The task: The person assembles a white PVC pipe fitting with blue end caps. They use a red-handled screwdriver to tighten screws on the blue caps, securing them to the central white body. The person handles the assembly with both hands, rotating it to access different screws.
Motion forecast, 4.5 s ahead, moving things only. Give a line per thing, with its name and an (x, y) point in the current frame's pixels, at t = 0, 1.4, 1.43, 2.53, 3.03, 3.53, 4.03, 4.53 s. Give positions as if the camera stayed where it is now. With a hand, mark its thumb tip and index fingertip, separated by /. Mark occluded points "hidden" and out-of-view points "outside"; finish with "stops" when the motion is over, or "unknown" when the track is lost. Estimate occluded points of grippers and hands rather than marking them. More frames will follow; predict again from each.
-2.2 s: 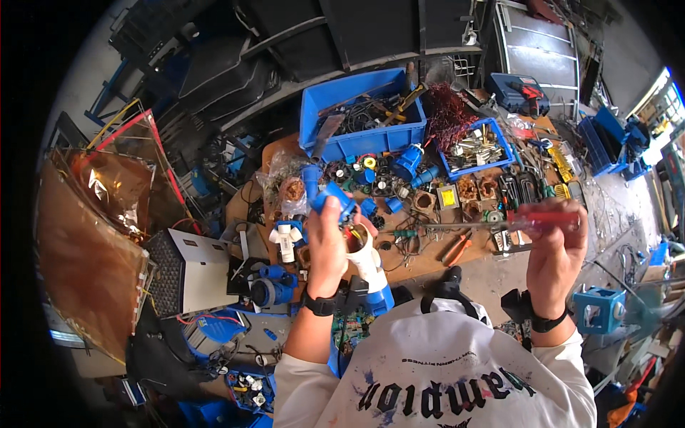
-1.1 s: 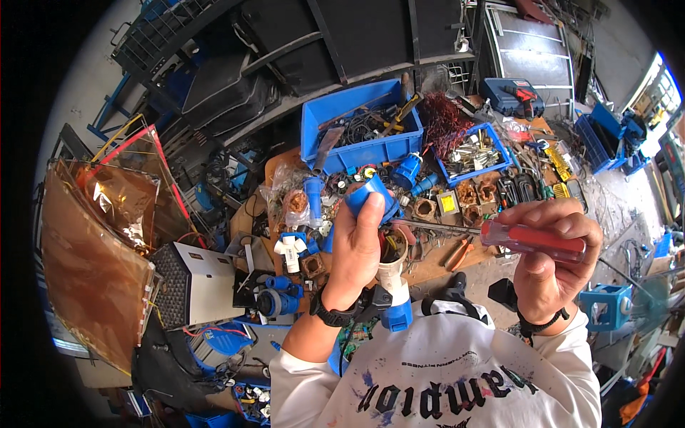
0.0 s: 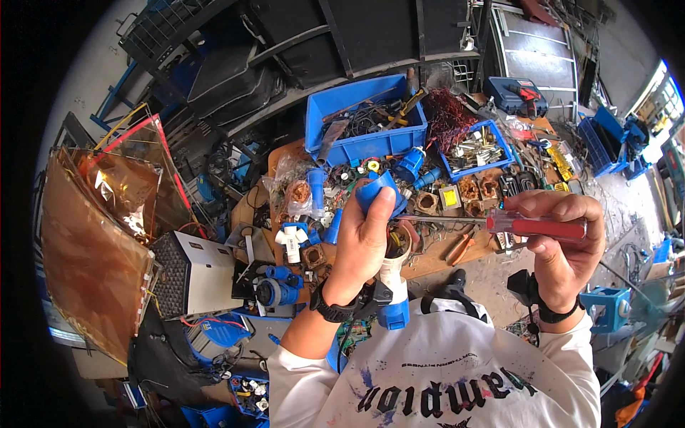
white fitting with blue end caps: (394, 259) (395, 271) (396, 271) (402, 271) (406, 269) (405, 268) (401, 265) (389, 260)
red-handled screwdriver: (492, 223) (494, 244) (494, 246) (510, 237) (522, 229) (514, 228) (510, 210) (494, 227)
left hand: (387, 191)/(392, 196) (385, 203)/(396, 202) (384, 202)/(397, 202) (395, 196)/(408, 202) (399, 186)/(413, 194) (394, 184)/(412, 194) (388, 180)/(410, 191) (372, 184)/(394, 189)
right hand: (533, 252)/(555, 216) (535, 277)/(555, 239) (533, 282)/(554, 243) (554, 268)/(600, 204) (579, 256)/(601, 184) (576, 270)/(600, 192) (581, 239)/(582, 167) (543, 238)/(534, 216)

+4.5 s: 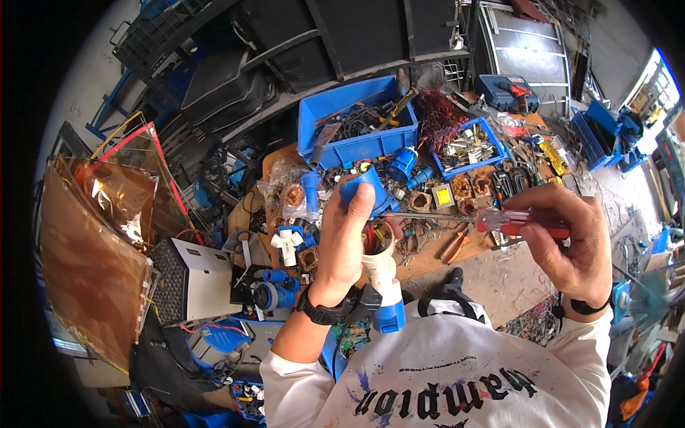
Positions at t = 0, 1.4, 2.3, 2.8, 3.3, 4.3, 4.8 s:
red-handled screwdriver: (478, 220) (460, 234) (456, 227) (459, 230) (457, 225) (447, 225) (454, 226)
left hand: (357, 182)/(381, 187) (353, 192)/(364, 192) (351, 190)/(363, 194) (352, 192)/(368, 197) (356, 193)/(366, 196) (358, 187)/(369, 193) (361, 191)/(371, 194)
right hand: (530, 229)/(519, 207) (484, 253)/(474, 232) (478, 243)/(474, 224) (483, 248)/(479, 222) (479, 228)/(471, 221) (469, 241)/(461, 215) (475, 229)/(461, 226)

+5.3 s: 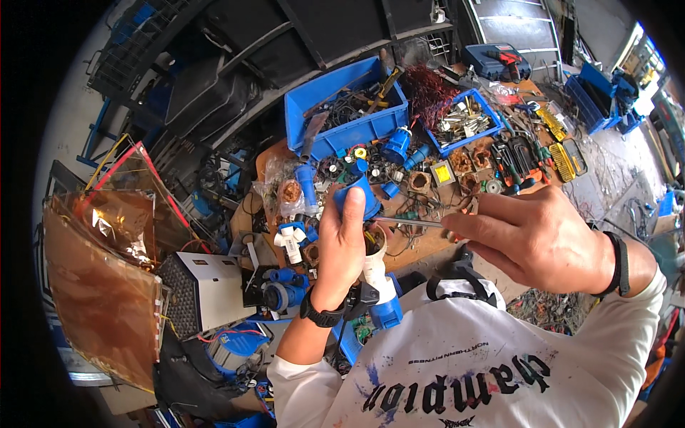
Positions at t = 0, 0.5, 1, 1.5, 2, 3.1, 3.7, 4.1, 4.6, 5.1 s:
red-handled screwdriver: (440, 225) (455, 222) (447, 225) (464, 221) (457, 219) (462, 227) (468, 226) (469, 219) (456, 222) (475, 212)
right hand: (483, 250)/(470, 221) (480, 230)/(476, 230) (488, 240)/(475, 208) (490, 236)/(483, 217) (495, 234)/(477, 202) (491, 243)/(474, 209) (503, 241)/(492, 215) (503, 238)/(493, 207) (503, 243)/(478, 214) (503, 226)/(503, 215)

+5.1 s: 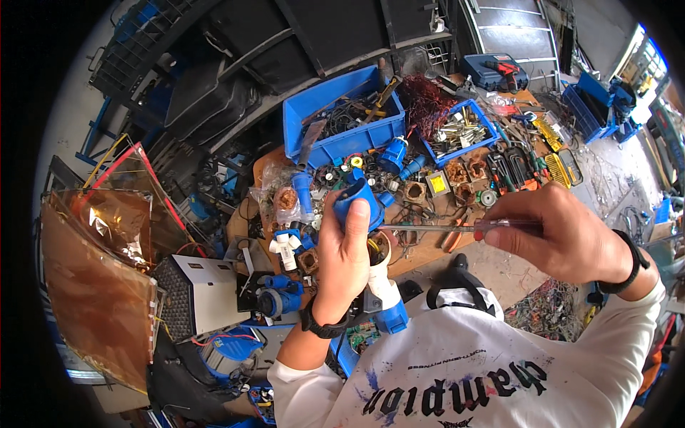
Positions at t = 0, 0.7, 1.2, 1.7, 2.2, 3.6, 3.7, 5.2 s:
white fitting with blue end caps: (379, 264) (464, 226) (518, 217) (536, 218) (540, 219) (537, 225) stops
red-handled screwdriver: (467, 228) (540, 178) (578, 168) (600, 168) (599, 169) (593, 173) (594, 172) (599, 167)
left hand: (356, 202)/(364, 196) (437, 160)/(436, 165) (497, 154)/(481, 164) (519, 152)/(499, 158) (521, 154)/(509, 165) (515, 162)/(507, 174) (515, 162)/(507, 173) (517, 160)/(499, 162)
right hand: (494, 243)/(495, 231) (561, 192)/(553, 168) (592, 175)/(573, 161) (614, 178)/(601, 159) (611, 178)/(606, 159) (609, 180)/(591, 167) (609, 180)/(593, 166) (612, 175)/(603, 159)

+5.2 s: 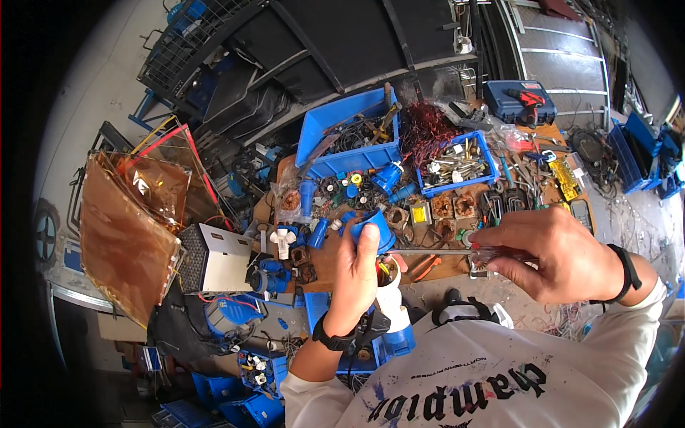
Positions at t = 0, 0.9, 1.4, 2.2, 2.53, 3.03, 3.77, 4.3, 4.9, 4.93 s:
red-handled screwdriver: (469, 253) (473, 238) (475, 237) (475, 246) (483, 245) (481, 244) (475, 245) (468, 239) (456, 238) (456, 238)
left hand: (368, 225)/(376, 220) (367, 220)/(379, 217) (365, 217)/(382, 222) (371, 219)/(384, 217) (359, 219)/(381, 223) (363, 218)/(388, 229) (362, 218)/(389, 227) (355, 219)/(380, 226) (348, 223)/(374, 228) (348, 223)/(373, 229)
right hand: (496, 266)/(483, 244) (500, 253)/(494, 231) (498, 249)/(495, 221) (501, 256)/(495, 235) (513, 258)/(506, 234) (510, 257)/(500, 231) (509, 261)/(490, 236) (494, 254)/(486, 230) (488, 245)/(476, 216) (488, 248)/(477, 219)

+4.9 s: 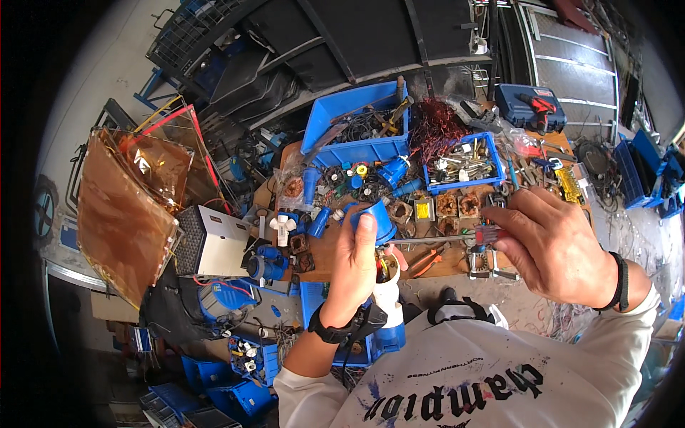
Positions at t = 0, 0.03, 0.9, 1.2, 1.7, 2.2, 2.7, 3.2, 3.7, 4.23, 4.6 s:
red-handled screwdriver: (471, 236) (471, 237) (465, 245) (465, 245) (462, 245) (462, 241) (458, 241) (462, 248) (465, 238) (468, 243) (469, 236)
left hand: (359, 213)/(383, 221) (359, 214)/(383, 221) (358, 223)/(379, 222) (353, 223)/(376, 221) (355, 222)/(375, 219) (354, 221)/(373, 217) (350, 224)/(369, 218) (348, 221)/(369, 221) (355, 220)/(373, 219) (354, 217)/(374, 218) (355, 214)/(374, 218)
right hand: (501, 246)/(493, 216) (501, 248)/(494, 218) (508, 250)/(486, 237) (496, 261)/(485, 231) (498, 257)/(481, 233) (502, 253)/(479, 235) (496, 256)/(478, 229) (497, 269)/(484, 234) (499, 246)/(488, 222) (507, 248)/(486, 222) (502, 257)/(486, 225)

